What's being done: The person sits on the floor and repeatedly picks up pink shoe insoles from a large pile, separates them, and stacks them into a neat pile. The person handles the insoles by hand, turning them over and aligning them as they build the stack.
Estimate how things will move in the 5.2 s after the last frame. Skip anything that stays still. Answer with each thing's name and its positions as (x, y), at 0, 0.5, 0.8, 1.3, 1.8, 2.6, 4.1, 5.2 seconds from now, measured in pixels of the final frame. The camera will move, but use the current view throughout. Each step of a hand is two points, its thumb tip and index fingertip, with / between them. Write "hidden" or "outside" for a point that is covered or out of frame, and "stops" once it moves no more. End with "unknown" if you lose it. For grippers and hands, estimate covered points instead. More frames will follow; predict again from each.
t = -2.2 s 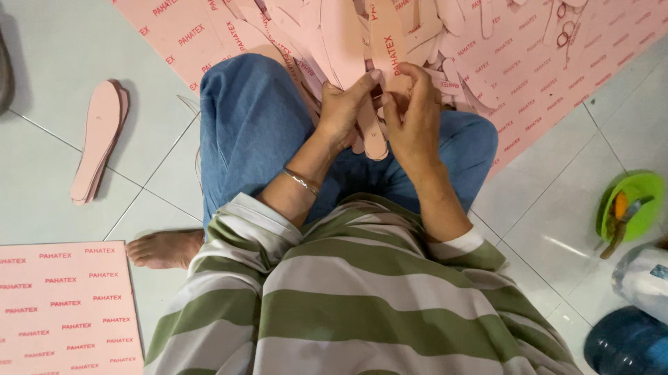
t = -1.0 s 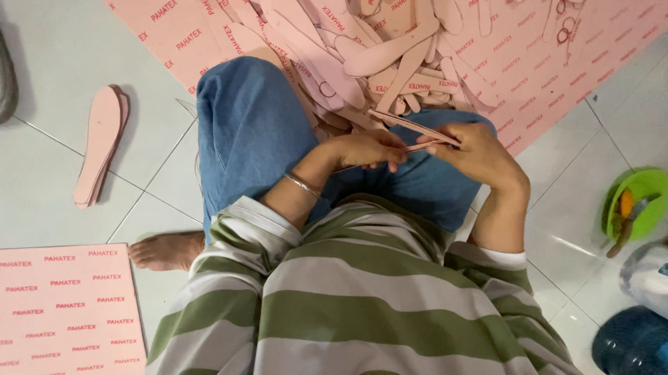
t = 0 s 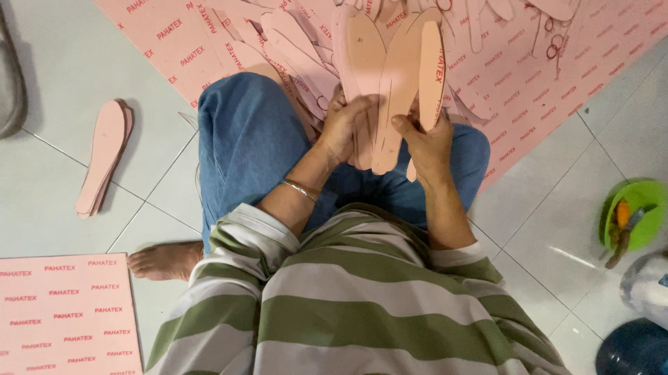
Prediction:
bunch of pink insoles: (378, 89) (375, 84) (378, 78) (372, 76) (372, 80) (376, 79) (368, 96) (418, 130)
pink insole with red lettering: (429, 94) (430, 94) (439, 96) (440, 96) (435, 97) (455, 96) (408, 97) (395, 119)
left hand: (376, 96)/(377, 83) (380, 96)/(376, 83) (364, 86)/(373, 76) (369, 86)/(369, 77) (375, 95)/(370, 77) (370, 89)/(368, 76) (379, 102)/(383, 91) (404, 164)/(406, 131)
right hand: (395, 120)/(405, 108) (392, 125)/(400, 101) (401, 119)/(410, 96) (398, 119)/(409, 93) (396, 122)/(407, 98) (418, 110)/(420, 100) (385, 127)/(390, 113) (400, 133)/(446, 99)

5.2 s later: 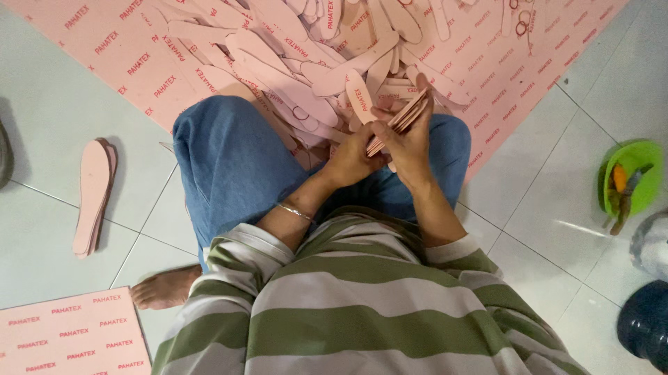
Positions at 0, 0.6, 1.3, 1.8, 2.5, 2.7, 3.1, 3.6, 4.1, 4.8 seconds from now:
bunch of pink insoles: (397, 125) (306, 104) (307, 102) (320, 99) (310, 100) (313, 98) (326, 85) (335, 90) (332, 85) (326, 93)
pink insole with red lettering: (367, 117) (367, 117) (367, 117) (367, 117) (367, 117) (374, 120) (406, 110) (364, 162) (350, 99) (339, 93)
pink insole: (439, 12) (441, 19) (454, 16) (471, 82) (368, 89) (362, 102) (383, 73) (370, 147) (432, 94) (392, 95)
left hand: (389, 160)/(386, 127) (325, 101)/(320, 96) (327, 101)/(320, 92) (344, 105)/(336, 93) (331, 98)/(323, 86) (331, 100)/(326, 91) (337, 90)/(308, 75) (365, 121)/(387, 151) (353, 100)/(376, 103) (362, 115)/(366, 92)
right hand: (378, 130)/(419, 90) (424, 42)/(446, 5) (461, 42)/(473, 18) (497, 21)/(498, 14) (365, 120)/(387, 88) (366, 137)/(384, 107) (393, 124)/(402, 99) (396, 140)/(386, 131) (430, 74)/(415, 76) (397, 98)/(438, 59)

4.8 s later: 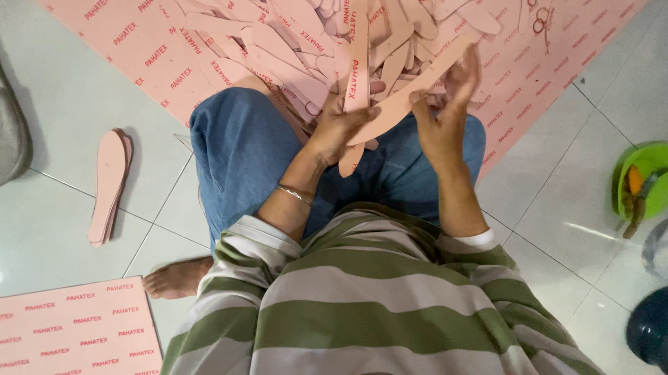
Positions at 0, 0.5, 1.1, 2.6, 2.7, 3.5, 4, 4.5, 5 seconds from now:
pink insole with red lettering: (357, 89) (350, 90) (351, 78) (379, 82) (377, 82) (373, 81) (374, 80) (375, 80) (380, 89)
pink insole: (411, 92) (415, 86) (401, 106) (404, 98) (413, 95) (415, 105) (417, 105) (417, 94) (392, 89)
left hand: (378, 111)/(382, 88) (339, 84)/(370, 77) (352, 84)/(355, 75) (377, 106)/(365, 97) (375, 106)/(362, 96) (373, 102)/(360, 93) (373, 103)/(360, 93) (373, 103)/(362, 94) (378, 106)/(368, 101)
right hand: (414, 95)/(458, 56) (419, 97)/(408, 88) (385, 125)/(394, 99) (398, 105)/(391, 94) (418, 102)/(400, 90) (434, 90)/(407, 98) (433, 88)/(402, 99) (432, 83)/(404, 81) (386, 99)/(394, 68)

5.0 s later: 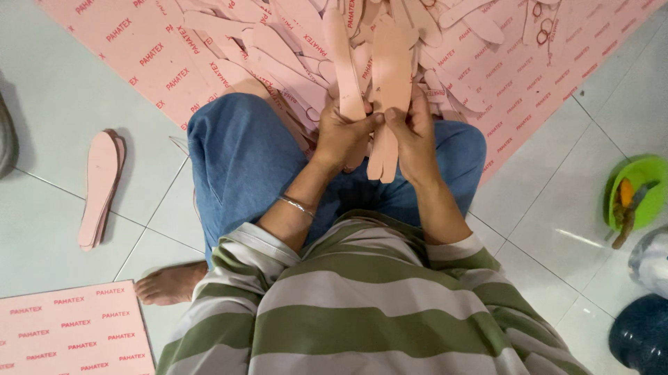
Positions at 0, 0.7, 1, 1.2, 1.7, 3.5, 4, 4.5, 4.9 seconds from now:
bunch of pink insoles: (349, 89) (380, 110) (375, 127) (376, 122) (373, 121) (341, 125) (343, 108) (318, 105) (330, 115)
pink insole: hidden hidden hidden hidden hidden hidden hidden (393, 41) (371, 91)
left hand: (379, 115)/(369, 109) (363, 113)/(376, 106) (384, 130)/(391, 117) (385, 115)/(342, 71) (369, 99)/(391, 103) (338, 109)/(351, 113) (342, 85)/(349, 87) (322, 80)/(331, 80) (354, 104)/(356, 99)
right hand: (388, 109)/(397, 78) (415, 119)/(428, 81) (396, 127)/(387, 115) (391, 126)/(382, 115) (403, 114)/(390, 103) unknown

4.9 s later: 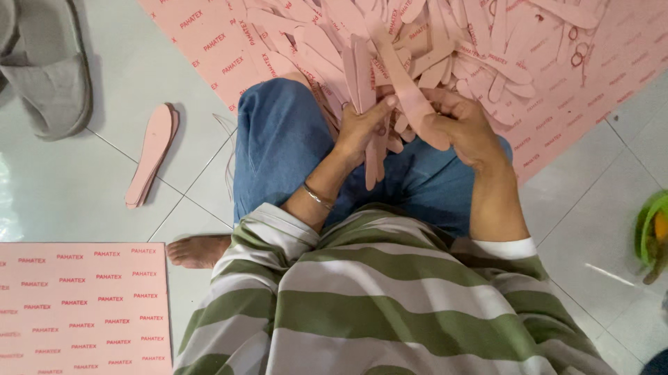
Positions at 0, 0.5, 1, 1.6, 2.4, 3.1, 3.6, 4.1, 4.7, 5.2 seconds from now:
bunch of pink insoles: (367, 109) (364, 118) (386, 135) (390, 136) (383, 105) (331, 101) stops
pink insole: (409, 92) (386, 88) (472, 166) hidden hidden hidden hidden hidden hidden hidden
handful of loose pink insoles: hidden hidden hidden hidden hidden hidden (406, 61) (417, 84) hidden hidden
left hand: (392, 101)/(393, 98) (387, 102)/(385, 105) (384, 106)/(424, 117) (383, 110)/(411, 123) (393, 111)/(393, 107) (346, 92)/(344, 90) (350, 91)/(348, 88) (350, 91)/(350, 88) (353, 92)/(353, 87) (357, 93)/(356, 87)
right hand: (429, 120)/(419, 94) (423, 126)/(426, 111) (509, 119)/(519, 80) (395, 140)/(418, 104) (377, 157)/(386, 127) (391, 137)/(413, 92) (432, 95)/(432, 80) (451, 87)/(447, 78) (385, 128)/(401, 95) (380, 111)/(389, 84)

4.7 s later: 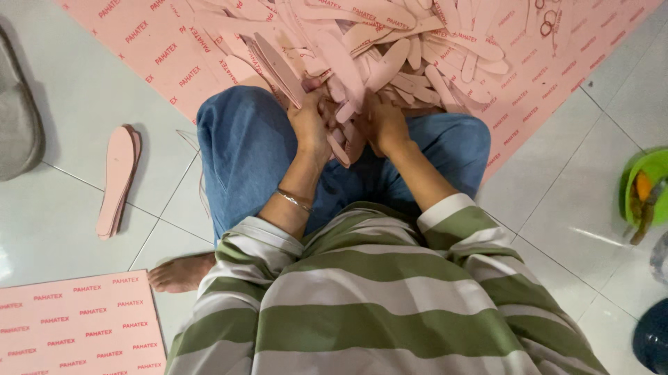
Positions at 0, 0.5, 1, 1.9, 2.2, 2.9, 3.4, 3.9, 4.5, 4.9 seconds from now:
handful of loose pink insoles: hidden hidden (380, 86) (401, 74) (370, 52) (370, 52) (370, 52) (370, 52) hidden hidden
left hand: (319, 91)/(317, 85) (322, 91)/(321, 85) (320, 91)/(319, 86) (320, 91)/(318, 85) (320, 92)/(319, 86) (321, 92)/(318, 85) (324, 89)/(319, 85) (326, 90)/(331, 90) (330, 92)/(329, 88) (335, 87)/(334, 84)
right hand: (358, 122)/(370, 86) (350, 105)/(356, 77) (378, 102)/(401, 65) (413, 84)/(428, 53) (358, 123)/(381, 88) (348, 133)/(365, 105) (350, 130)/(367, 107) (352, 115)/(358, 92) (383, 95)/(377, 86) (382, 107)/(377, 92)

